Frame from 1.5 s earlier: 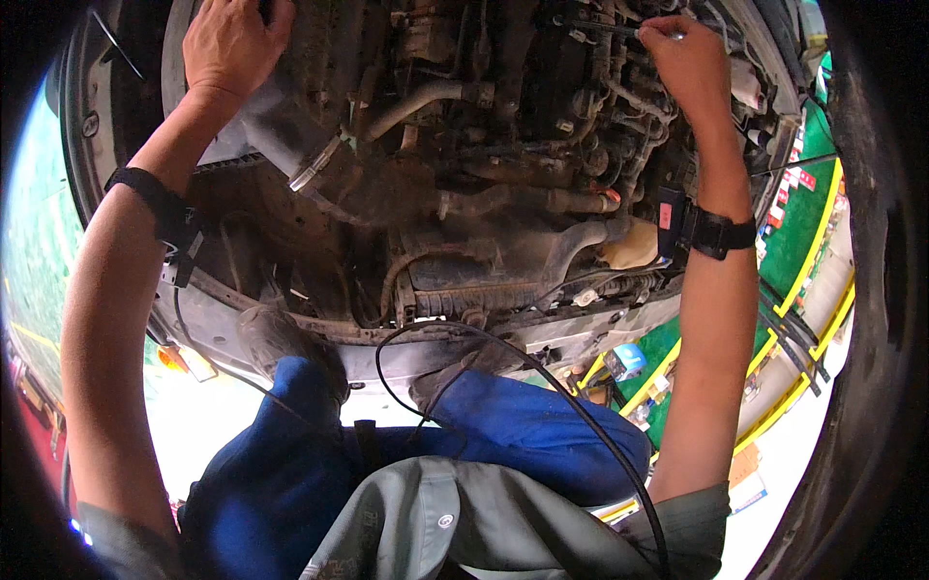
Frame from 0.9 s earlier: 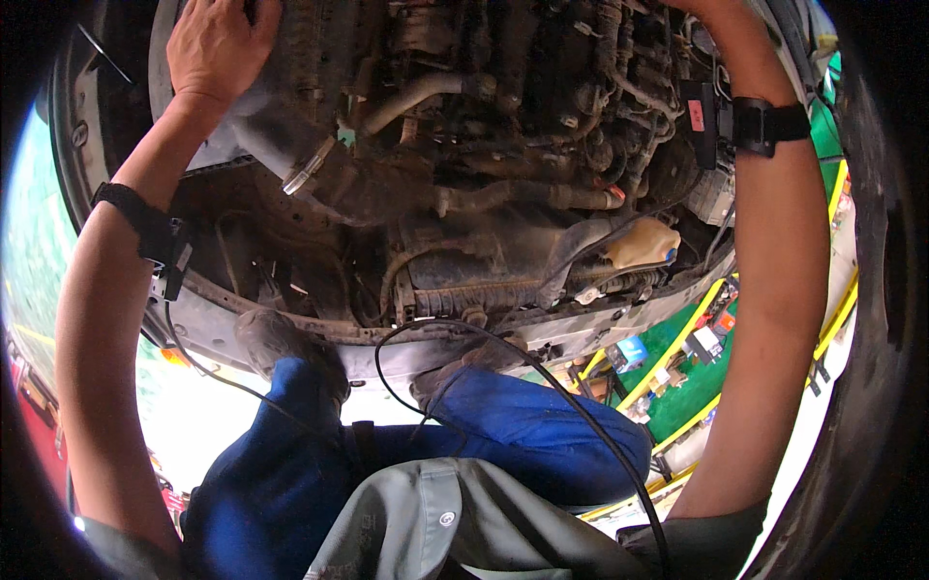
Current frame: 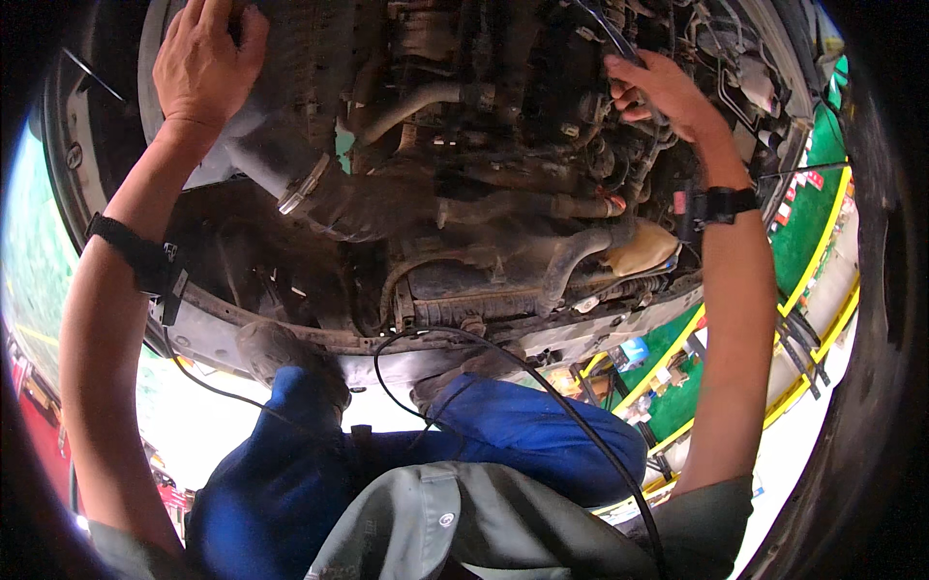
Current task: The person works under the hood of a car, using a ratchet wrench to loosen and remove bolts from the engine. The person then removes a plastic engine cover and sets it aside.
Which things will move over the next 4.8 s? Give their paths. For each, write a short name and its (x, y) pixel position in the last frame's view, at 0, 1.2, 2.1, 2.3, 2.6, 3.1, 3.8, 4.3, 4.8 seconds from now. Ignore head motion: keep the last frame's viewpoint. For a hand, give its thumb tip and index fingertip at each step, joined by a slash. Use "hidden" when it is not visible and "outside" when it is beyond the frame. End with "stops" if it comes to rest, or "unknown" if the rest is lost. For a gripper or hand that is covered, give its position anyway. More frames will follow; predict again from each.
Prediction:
ratchet wrench with extension bar: (621, 43) (613, 47) hidden hidden hidden hidden hidden outside outside
right hand: (615, 54)/(619, 78) (616, 65)/(615, 79) outside outside outside outside outside (565, 15)/(584, 17) (660, 6)/(682, 17)

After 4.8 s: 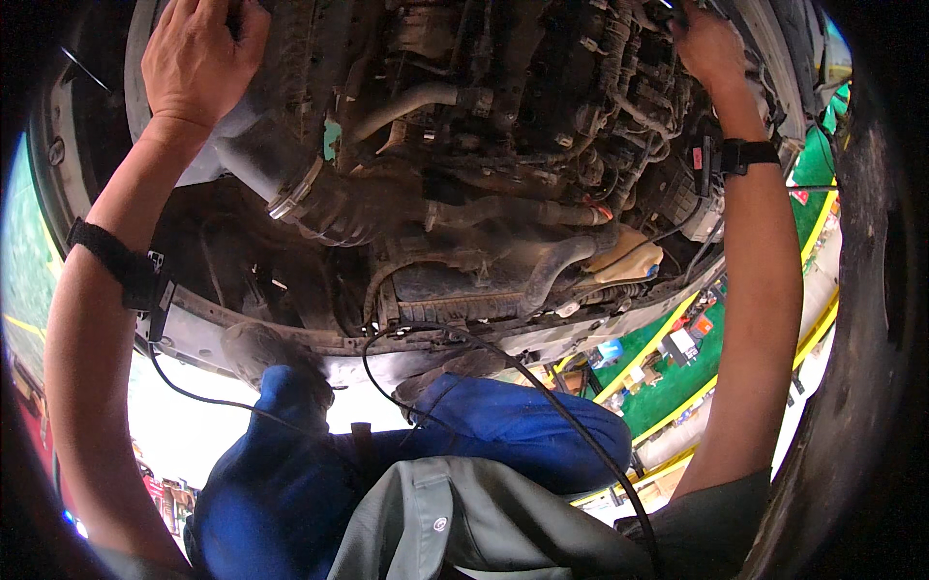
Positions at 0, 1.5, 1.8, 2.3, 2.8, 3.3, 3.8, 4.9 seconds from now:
ratchet wrench with extension bar: (672, 9) hidden hidden (695, 113) (596, 72) (579, 131) (621, 109) (613, 112)
right hand: (668, 24)/(689, 37) outside outside (669, 106)/(688, 104) (586, 79)/(606, 64) (565, 139)/(554, 156) (618, 131)/(640, 145) (612, 139)/(624, 152)

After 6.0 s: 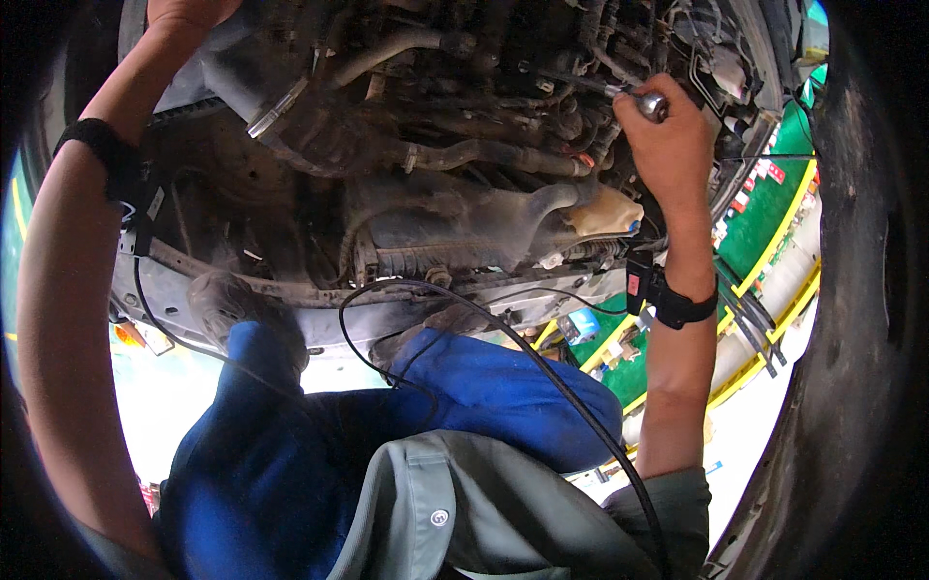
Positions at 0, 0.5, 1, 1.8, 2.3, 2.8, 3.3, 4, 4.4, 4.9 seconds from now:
ratchet wrench with extension bar: (649, 104) (612, 92) (523, 129) (568, 120) (564, 122) (568, 109) (583, 68) (586, 99) (238, 50) (102, 61)
left hand: outside outside outside outside outside outside outside outside (178, 152)/(189, 155) (72, 158)/(90, 159)
right hand: (619, 94)/(641, 97) (591, 95)/(606, 78) (521, 72)/(528, 94) (563, 152)/(578, 169) (563, 154)/(569, 168) (565, 136)/(574, 136) (563, 69)/(585, 59) (681, 105)/(673, 118) (185, 94)/(212, 97) (123, 36)/(121, 34)

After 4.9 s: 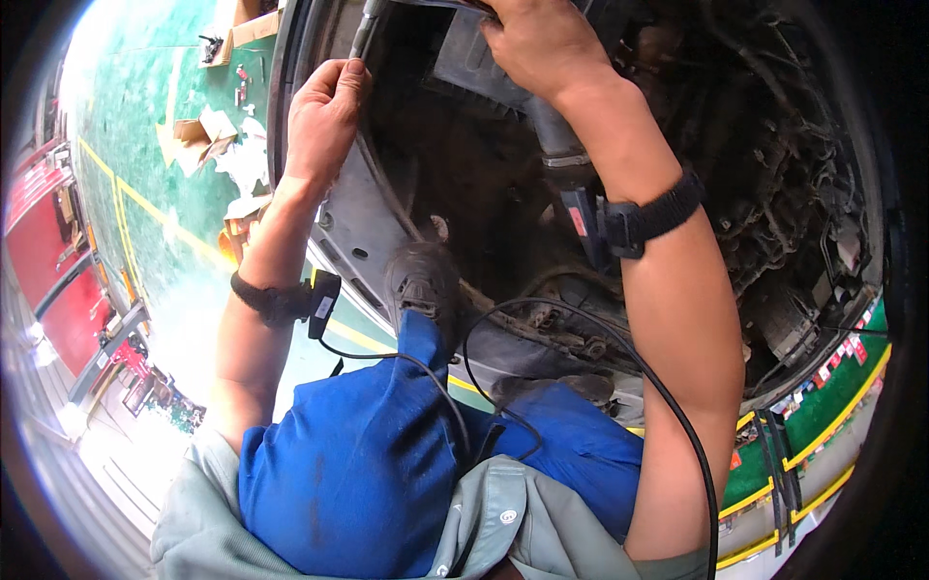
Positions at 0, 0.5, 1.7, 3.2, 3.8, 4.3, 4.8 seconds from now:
ratchet wrench with extension bar: (428, 4) (489, 18) (448, 0) stops
left hand: (358, 60)/(371, 76) (345, 65)/(332, 68) (411, 169)/(410, 153) (390, 178)/(396, 164) (386, 187)/(382, 183) (384, 192)/(376, 185) (383, 194)/(371, 185)
right hand: (488, 6)/(478, 0) (530, 32)/outside (520, 163)/(581, 125) (671, 293)/(654, 310) (677, 295)/(657, 312) (679, 295)/(663, 309) (675, 295)/(667, 314)

